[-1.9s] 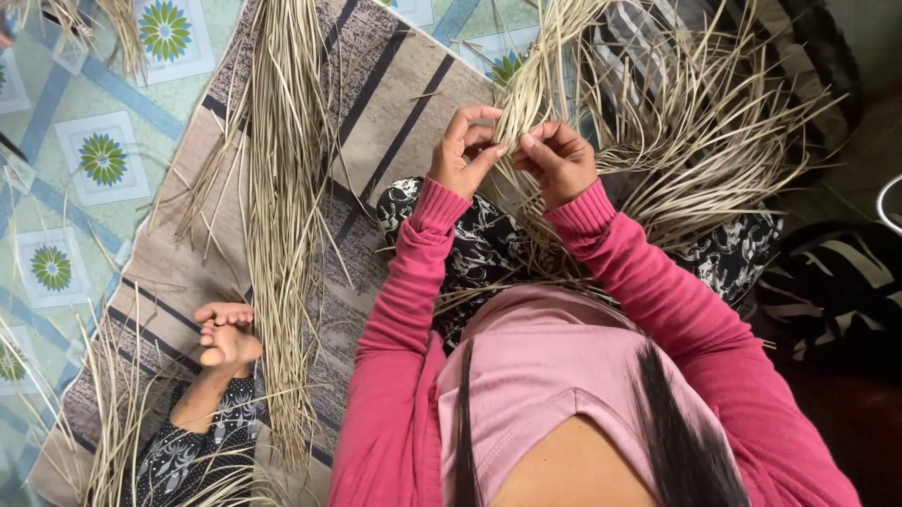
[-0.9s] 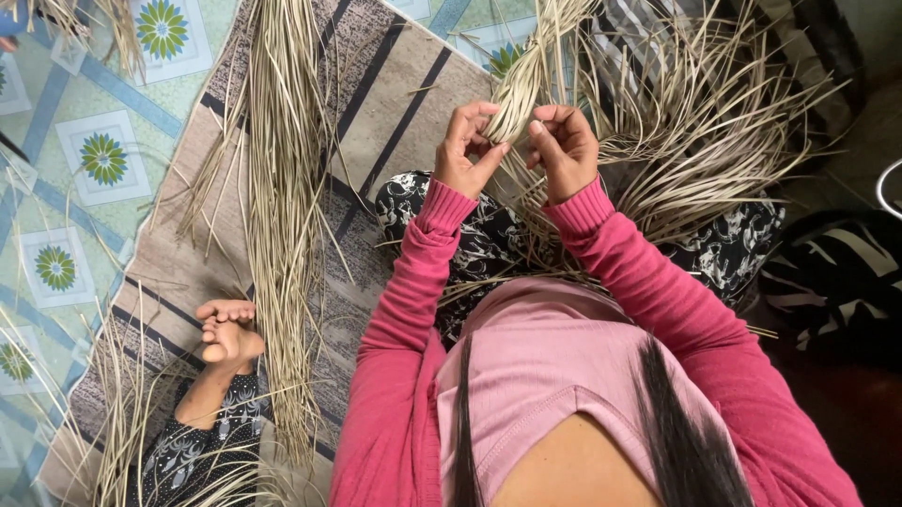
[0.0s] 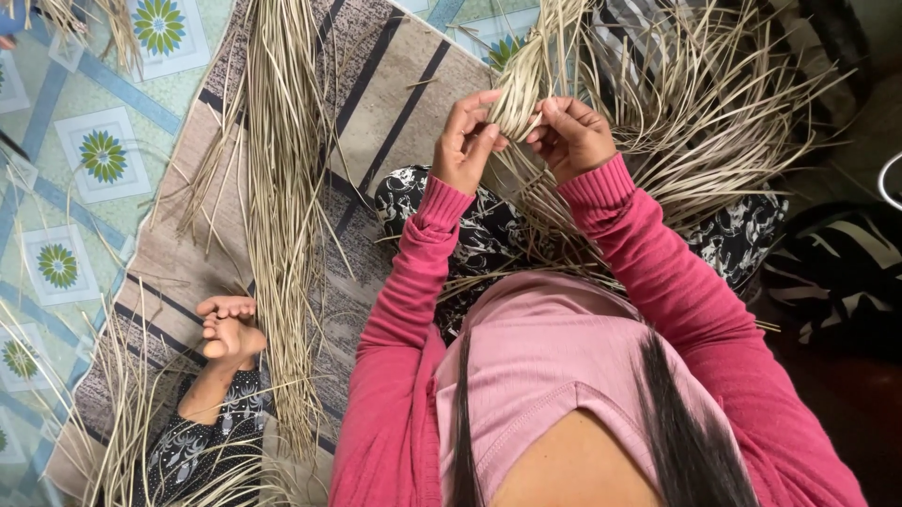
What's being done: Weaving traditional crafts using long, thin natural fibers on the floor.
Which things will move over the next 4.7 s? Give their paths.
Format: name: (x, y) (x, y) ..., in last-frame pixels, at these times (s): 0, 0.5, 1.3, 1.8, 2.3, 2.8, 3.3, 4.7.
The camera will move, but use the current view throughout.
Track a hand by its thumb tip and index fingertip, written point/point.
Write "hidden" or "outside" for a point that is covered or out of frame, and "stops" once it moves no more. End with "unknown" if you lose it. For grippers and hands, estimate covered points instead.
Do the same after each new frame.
single long straw fiber strand: hidden hidden (408, 199) (408, 215) (384, 212) (259, 241) (270, 280) (590, 115)
left hand: (499, 131)/(495, 94) (505, 133)/(490, 86) (424, 123)/(417, 97) (435, 261)/(432, 245) (309, 232)/(328, 251) (9, 399)/(22, 401) (212, 327)/(231, 317) (462, 194)/(471, 180)
right hand: (549, 106)/(543, 105) (545, 112)/(542, 105) (462, 258)/(459, 260) (461, 250)/(459, 247) (448, 197)/(449, 199) (457, 142)/(451, 144) (455, 101)/(451, 104) (729, 28)/(729, 27)

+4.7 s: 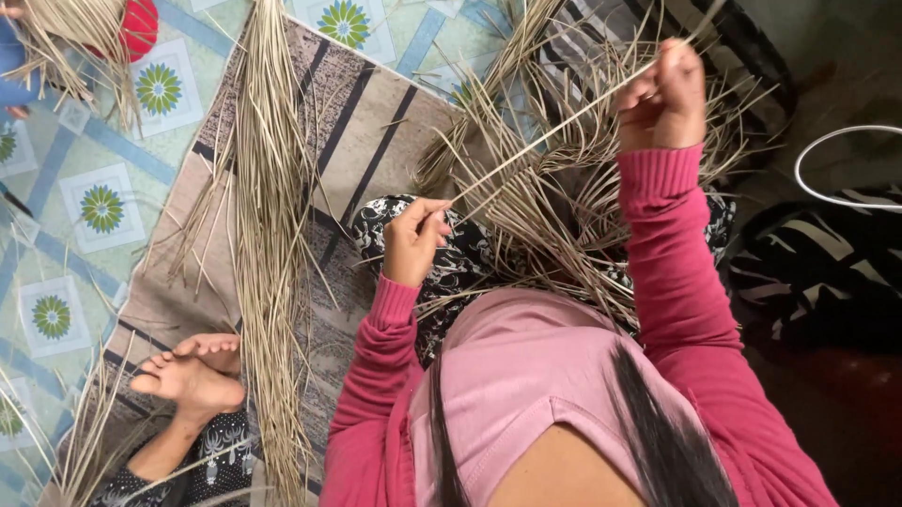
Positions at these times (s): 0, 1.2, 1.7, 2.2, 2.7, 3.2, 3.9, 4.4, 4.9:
single long straw fiber strand: (550, 134) (539, 163) (593, 140) (559, 155) (525, 184) (499, 191) (525, 174) (500, 196) (502, 208)
left hand: (443, 214)/(450, 201) (398, 230)/(403, 227) (281, 269)/(277, 269) (532, 179)/(534, 171) (466, 223)/(477, 220) (407, 244)/(413, 240) (374, 235)/(374, 235) (464, 213)/(473, 218) (486, 217)/(490, 217)
right hand: (659, 52)/(658, 51) (659, 104)/(656, 102) (619, 123)/(618, 115) (551, 164)/(550, 157) (579, 146)/(577, 139) (588, 142)/(586, 135) (634, 124)/(630, 114) (531, 193)/(531, 170) (517, 200)/(508, 196)

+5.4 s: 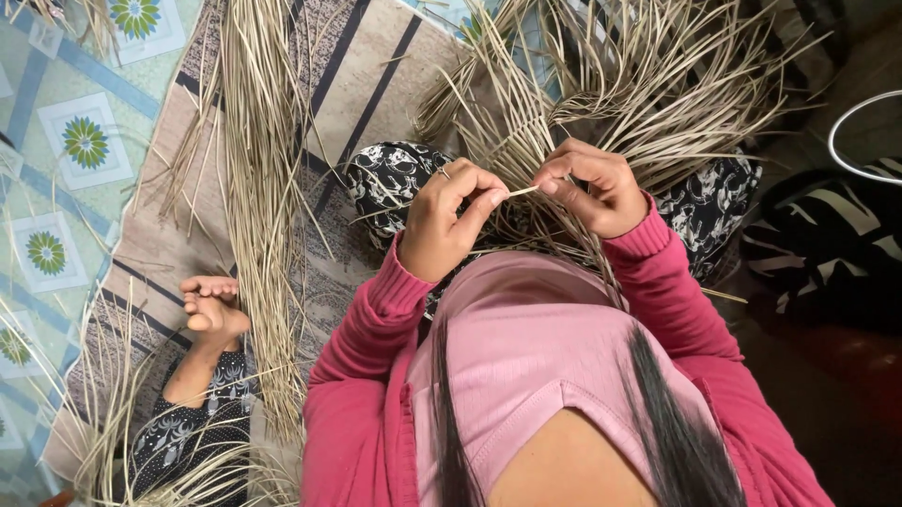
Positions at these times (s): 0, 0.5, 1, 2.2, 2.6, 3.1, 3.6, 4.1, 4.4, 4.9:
single long straw fiber strand: (521, 192) (499, 173) (455, 132) (511, 146) (495, 146) (482, 160) (478, 171) (466, 179) (459, 177) (476, 166)
left hand: (500, 191)/(502, 195) (415, 178)/(429, 187) (386, 173)/(395, 170) (494, 152)/(493, 154) (441, 184)/(435, 186) (410, 215)/(408, 210) (402, 233)/(409, 229) (380, 248)/(382, 247) (367, 246)/(371, 245) (406, 219)/(404, 202)
right hand: (543, 182)/(540, 187) (577, 160)/(574, 162) (703, 59)/(691, 56) (528, 137)/(526, 135) (544, 116)/(545, 110) (555, 102)/(562, 96) (547, 111)/(550, 107) (549, 110)/(552, 103) (550, 114)/(550, 101) (542, 112)/(543, 107)

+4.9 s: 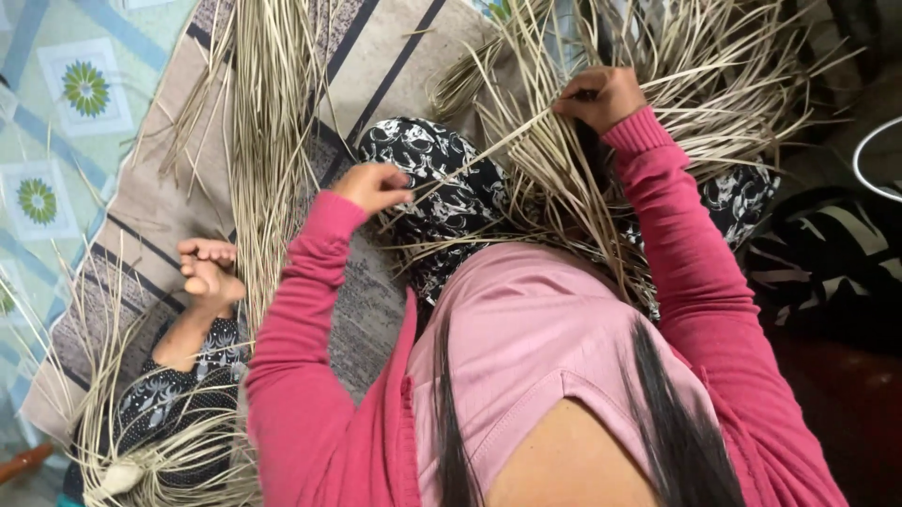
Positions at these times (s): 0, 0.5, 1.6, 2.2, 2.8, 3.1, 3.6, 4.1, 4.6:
single long straw fiber strand: (486, 152) (540, 117) (542, 116) (569, 101) (542, 133) (544, 132) (574, 172) (568, 160) (590, 196)
left hand: (409, 199)/(408, 182) (518, 127)/(519, 125) (529, 124)/(525, 129) (524, 128)/(525, 131) (527, 131)/(526, 133) (529, 132)/(529, 134) (527, 134)/(527, 136) (530, 132)/(532, 132) (529, 130)/(531, 129)
right hand: (560, 102)/(561, 97) (559, 102)/(562, 100) (560, 101)/(566, 101) (650, 46)/(642, 48) (558, 138)/(577, 134) (550, 129)/(551, 121) (541, 124)/(542, 123) (539, 135)/(540, 133) (551, 138)/(549, 124)

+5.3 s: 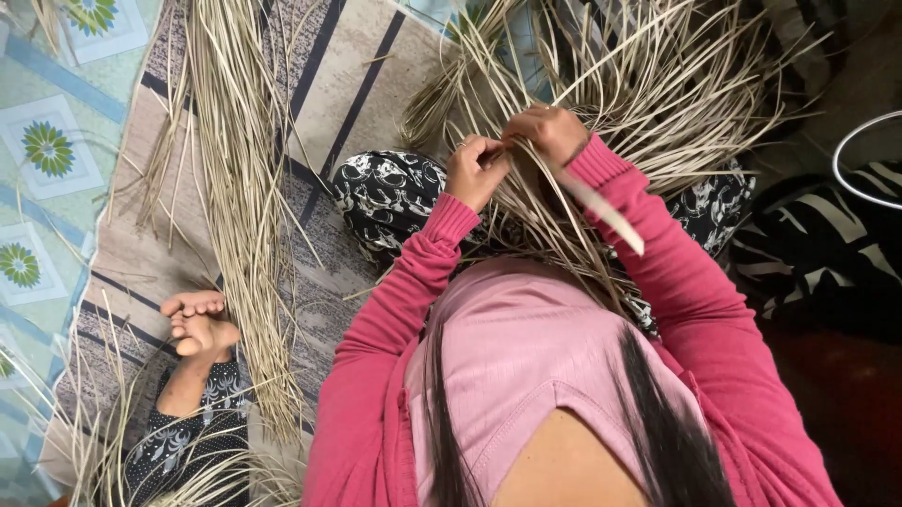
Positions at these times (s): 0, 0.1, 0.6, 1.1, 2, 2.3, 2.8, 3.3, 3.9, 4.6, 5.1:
single long straw fiber strand: (544, 169) (545, 169) (567, 173) (548, 171) (579, 221) (592, 190) (573, 209) (522, 137) (579, 266) (572, 264) (579, 267)
left hand: (506, 154)/(504, 150) (505, 155)/(501, 153) (498, 147)/(503, 149) (506, 149)/(504, 148) (508, 140)/(509, 143) (504, 150)/(506, 145) (512, 132)/(510, 136) (519, 123)/(508, 134) (516, 121)/(499, 136) (484, 148)/(489, 139) (496, 117)/(487, 108)
right hand: (505, 137)/(510, 135) (507, 135)/(506, 126) (511, 155)/(512, 152) (503, 127)/(513, 125) (525, 159)/(520, 158) (503, 126)/(512, 128) (521, 134)/(530, 131) (525, 179)/(536, 173) (523, 188)/(541, 188) stops

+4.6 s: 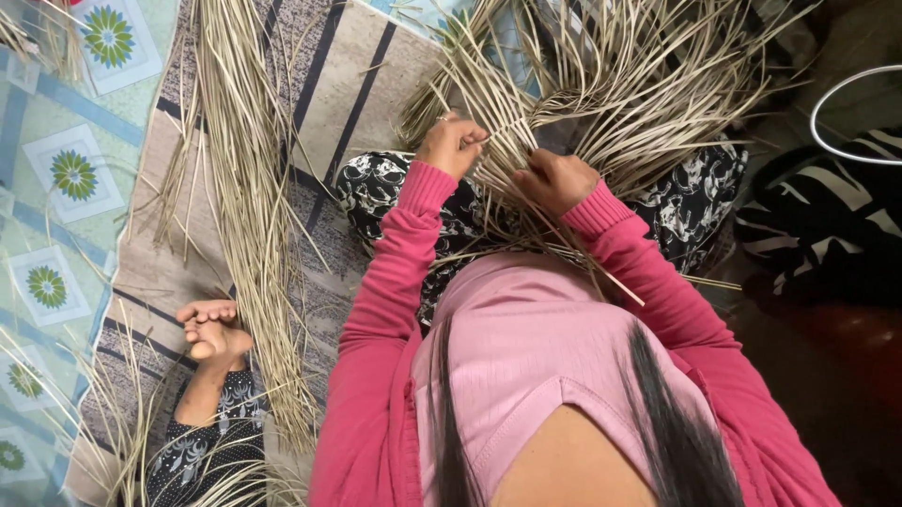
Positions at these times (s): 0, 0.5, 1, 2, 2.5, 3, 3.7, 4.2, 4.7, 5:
partly woven straw piece with loose fiber ends: (564, 106) (569, 97) (576, 106) (586, 99) (604, 98) (609, 100) (562, 106) (562, 106) (562, 106) (560, 94)
left hand: (478, 145)/(483, 137) (487, 113)/(477, 106) (536, 151)/(559, 128) (674, 243)/(671, 242) (672, 243)/(672, 242) (665, 241)/(656, 242) (648, 201)/(670, 189) (371, 282)/(370, 278) (496, 118)/(482, 122) (527, 114)/(499, 131)
right hand: (518, 181)/(536, 179) (523, 182)/(537, 174) (607, 227)/(607, 229) (692, 253)/(688, 254) (683, 250)/(687, 261) (669, 248)/(664, 253) (643, 225)/(652, 186) (651, 304)/(631, 291) (593, 153)/(594, 150) (547, 108)/(548, 114)

